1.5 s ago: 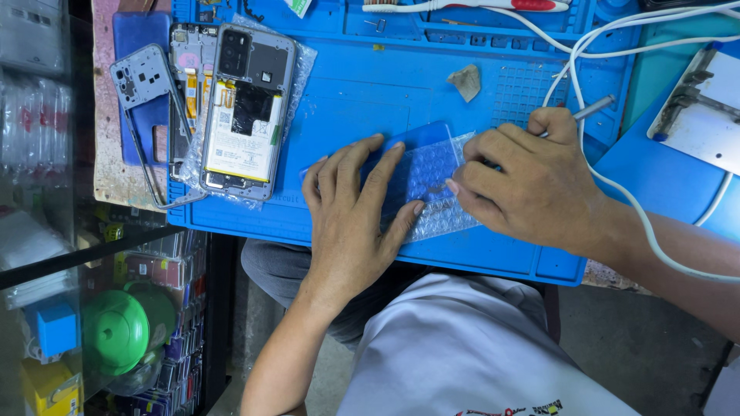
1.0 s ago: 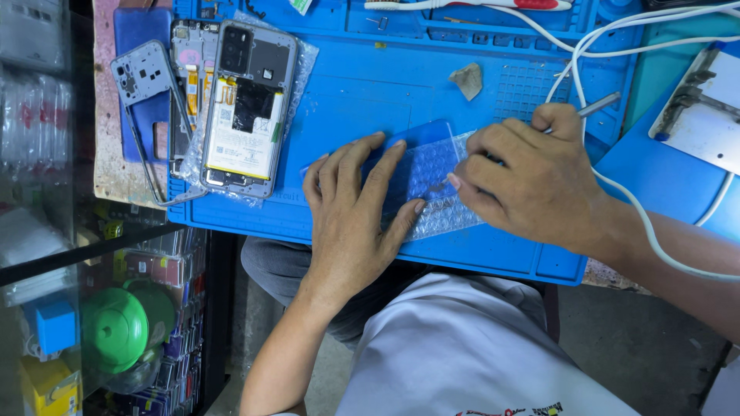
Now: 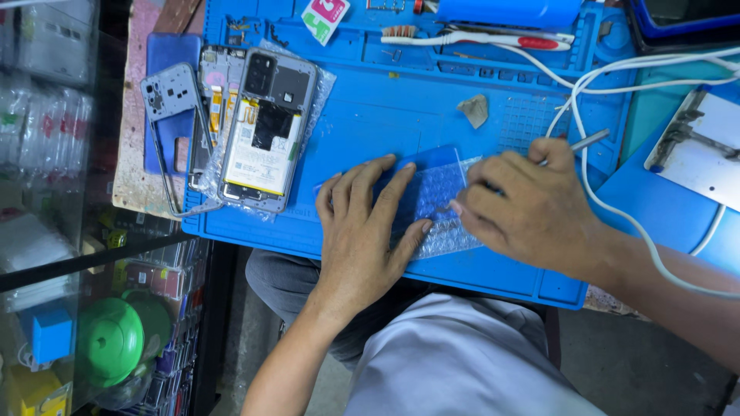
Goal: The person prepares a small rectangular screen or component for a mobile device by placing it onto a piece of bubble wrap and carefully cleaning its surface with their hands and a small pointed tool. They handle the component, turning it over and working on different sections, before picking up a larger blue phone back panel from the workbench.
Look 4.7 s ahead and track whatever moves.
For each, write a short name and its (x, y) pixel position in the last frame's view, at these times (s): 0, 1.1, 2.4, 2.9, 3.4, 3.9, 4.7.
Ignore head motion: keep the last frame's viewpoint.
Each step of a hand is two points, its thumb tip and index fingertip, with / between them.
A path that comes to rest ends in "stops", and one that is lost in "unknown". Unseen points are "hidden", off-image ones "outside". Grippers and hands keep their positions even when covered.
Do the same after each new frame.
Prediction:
thin metal craft knife: (542, 163) (548, 155) (542, 161) (545, 162) (538, 158) (538, 158) (547, 140)
left hand: (427, 227)/(409, 166) (426, 228)/(408, 166) (427, 226)/(408, 167) (428, 227)/(410, 166) (434, 225)/(414, 166) (435, 224)/(415, 167) (396, 245)/(425, 219)

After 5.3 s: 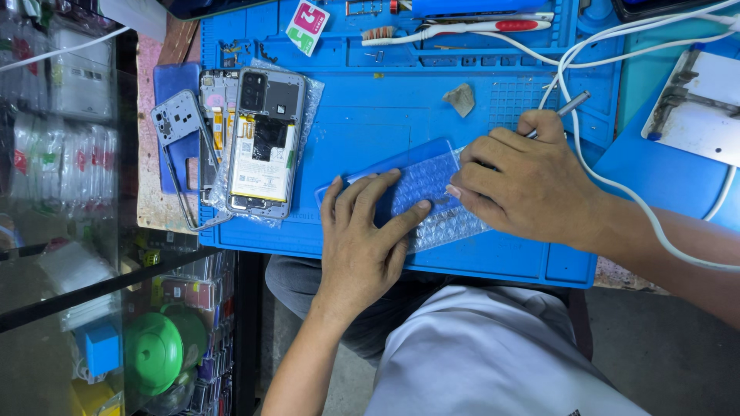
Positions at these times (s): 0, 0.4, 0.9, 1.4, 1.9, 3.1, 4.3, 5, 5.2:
right hand: (456, 193)/(468, 188) (456, 194)/(468, 187) (458, 199)/(464, 192) (455, 198)/(470, 192) (457, 201)/(465, 194) (457, 199)/(471, 194) (456, 200)/(466, 193) (459, 207)/(468, 200) (459, 210)/(466, 203)

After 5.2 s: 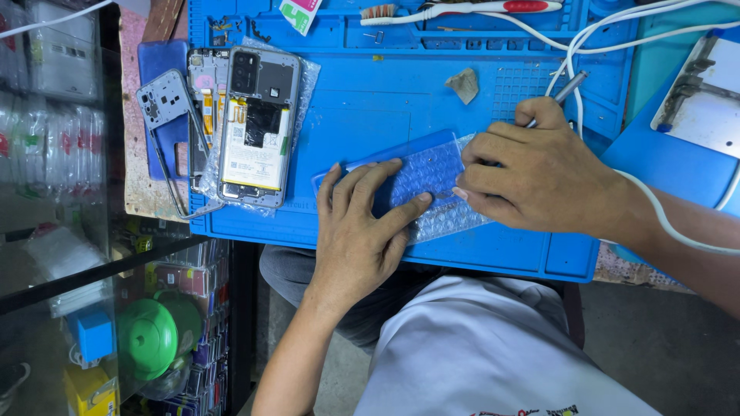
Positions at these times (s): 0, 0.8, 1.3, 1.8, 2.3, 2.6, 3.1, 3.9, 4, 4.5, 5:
thin metal craft knife: (531, 125) (536, 130) (535, 131) (530, 133) (542, 107) (540, 108) (548, 111) (523, 132) (524, 136) (521, 142) (519, 142)
left hand: (406, 228)/(428, 203) (406, 228)/(427, 202) (406, 228)/(427, 203) (406, 231)/(425, 203) (427, 213)/(434, 159) (421, 250)/(445, 212) (425, 242)/(457, 214) (413, 218)/(416, 189) stops
right hand: (460, 198)/(467, 191) (458, 192)/(472, 186) (457, 193)/(469, 188) (459, 199)/(470, 194) (464, 173)/(454, 158) (461, 178)/(454, 163) (455, 170)/(469, 159) (452, 198)/(459, 187) (450, 199)/(457, 189) (447, 204)/(454, 194) (447, 207)/(465, 202)

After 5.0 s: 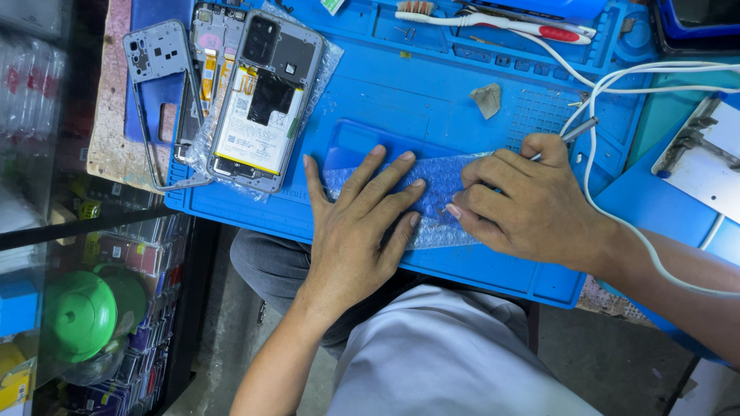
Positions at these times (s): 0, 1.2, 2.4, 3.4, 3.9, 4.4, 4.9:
right hand: (452, 210)/(472, 208) (453, 210)/(470, 205) (453, 208)/(470, 204) (452, 210)/(469, 206) (459, 201)/(464, 193) (454, 203)/(467, 197) (450, 206)/(469, 202)

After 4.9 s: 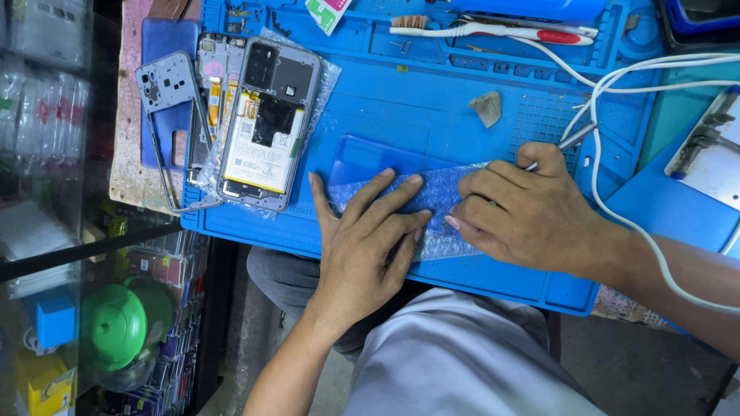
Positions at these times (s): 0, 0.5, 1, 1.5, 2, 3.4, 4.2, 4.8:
thin metal craft knife: (532, 166) (533, 168) (610, 223) (664, 262) (527, 165) stops
small clear bubble wrap sheet: (414, 217) (415, 216) (453, 218) (564, 266) (415, 220) stops
translucent blue phone back panel: (404, 187) (406, 187) (441, 189) (560, 236) (413, 176) (419, 171) stops
left hand: (418, 234)/(426, 221) (418, 235)/(427, 221) (452, 244)/(464, 227) (560, 336)/(602, 322) (410, 228)/(427, 198) (414, 225)/(435, 200) stops
right hand: (451, 220)/(469, 215) (453, 218)/(470, 212) (506, 239)/(521, 232) (616, 252)/(626, 247) (445, 217)/(453, 209) (449, 217)/(465, 211) stops

